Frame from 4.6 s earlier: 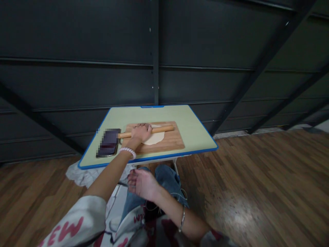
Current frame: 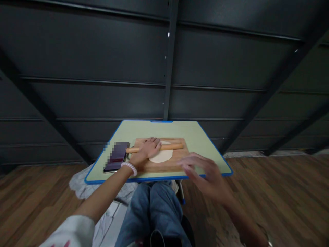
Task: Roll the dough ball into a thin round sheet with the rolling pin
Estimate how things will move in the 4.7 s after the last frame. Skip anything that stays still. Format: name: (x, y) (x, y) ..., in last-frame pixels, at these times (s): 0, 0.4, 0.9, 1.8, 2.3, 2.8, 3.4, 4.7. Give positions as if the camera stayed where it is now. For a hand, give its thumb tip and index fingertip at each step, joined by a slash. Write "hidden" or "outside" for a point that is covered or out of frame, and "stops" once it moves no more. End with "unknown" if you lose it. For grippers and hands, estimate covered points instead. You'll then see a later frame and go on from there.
wooden rolling pin: (155, 148) (156, 148) (156, 142) (154, 150) (152, 150) (146, 148) (160, 152) (147, 153)
left hand: (161, 143)/(160, 142) (161, 143)/(160, 139) (159, 130)/(158, 132) (157, 150)/(153, 141) (151, 168)/(146, 155) (147, 163)/(141, 151) (155, 168)/(155, 156) (139, 177)/(141, 162)
right hand: (183, 166)/(177, 163) (165, 146)/(167, 138) (165, 135)/(165, 134) (168, 144)/(164, 141) (149, 142)/(146, 138) (136, 139)/(136, 136) (164, 148)/(160, 143) (131, 144)/(135, 143)

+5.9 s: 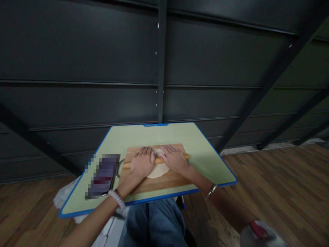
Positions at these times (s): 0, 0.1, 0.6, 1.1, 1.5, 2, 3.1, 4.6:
wooden rolling pin: (156, 161) (156, 159) (155, 150) (157, 155) (155, 163) (158, 161) (161, 151) (153, 153)
left hand: (153, 153)/(151, 152) (154, 149)/(153, 149) (153, 137)/(152, 140) (154, 148)/(151, 142) (154, 158)/(154, 150) (159, 156)/(157, 147) (163, 142)/(161, 136) (148, 146)/(142, 143)
right hand: (161, 155)/(161, 147) (160, 149)/(161, 145) (159, 135)/(162, 137) (164, 147)/(165, 147) (165, 176)/(169, 163) (170, 172)/(171, 159) (173, 148)/(175, 144) unknown

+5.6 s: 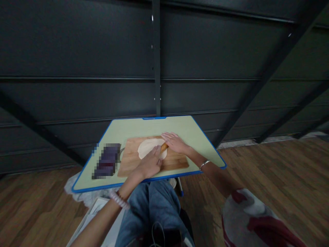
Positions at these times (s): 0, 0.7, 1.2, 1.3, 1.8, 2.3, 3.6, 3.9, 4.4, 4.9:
wooden rolling pin: (160, 150) (159, 156) (159, 149) (159, 147) (156, 142) (158, 147) (151, 154) (146, 151) (145, 151) (150, 155)
left hand: (160, 159)/(161, 147) (159, 164)/(159, 151) (158, 143)/(155, 136) (158, 140)/(157, 134) (158, 132)/(159, 128) (158, 141)/(158, 135) (135, 180)/(140, 163) (136, 169)/(131, 162) (128, 170)/(130, 160) (137, 186)/(144, 174)
right hand: (166, 141)/(161, 137) (173, 154)/(170, 146) (167, 144)/(166, 138) (167, 141)/(166, 137) (168, 129)/(171, 127) (171, 144)/(170, 139) (140, 151)/(134, 148) (129, 147)/(126, 145) (130, 147)/(128, 145) (141, 156)/(135, 152)

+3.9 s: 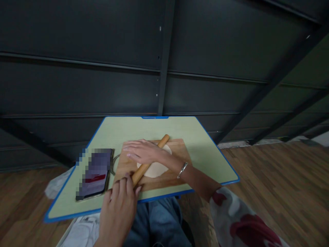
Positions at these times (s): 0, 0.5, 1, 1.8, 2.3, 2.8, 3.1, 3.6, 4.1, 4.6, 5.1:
wooden rolling pin: (149, 161) (148, 161) (155, 168) (140, 166) (151, 170) (151, 171) (149, 163) (147, 151) (148, 156) (150, 170) (150, 155)
left hand: (137, 186)/(131, 176) (126, 187)/(129, 173) (139, 210)/(148, 195) (126, 196)/(126, 185) (127, 205)/(141, 183) (140, 187)/(140, 170) (145, 172)/(136, 157) (137, 146)/(136, 136) (135, 156)/(133, 145) (141, 189)/(133, 170) (135, 149)/(137, 141)
right hand: (128, 156)/(124, 152) (129, 155)/(126, 152) (144, 168)/(136, 163) (110, 163)/(111, 160) (137, 171)/(135, 161) (142, 176)/(139, 163) (139, 159)/(138, 153) (137, 139)/(137, 138) (138, 150)/(139, 147) (140, 176)/(136, 165) (140, 150)/(141, 146)

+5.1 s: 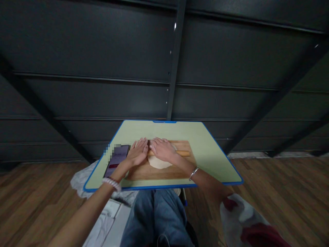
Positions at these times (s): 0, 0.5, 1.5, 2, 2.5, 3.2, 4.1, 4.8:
wooden rolling pin: (158, 152) (157, 146) (156, 151) (161, 161) (178, 142) (182, 151) stops
left hand: (147, 146)/(148, 140) (152, 132)/(151, 128) (147, 149)/(146, 142) (155, 177)/(152, 159) (142, 165)/(146, 162) (150, 157)/(149, 156) (152, 158)/(151, 158) (154, 145)/(150, 148)
right hand: (151, 147)/(152, 144) (155, 133)/(156, 135) (154, 144)/(155, 144) (158, 167)/(159, 159) (176, 144)/(178, 136) (184, 142)/(182, 144) stops

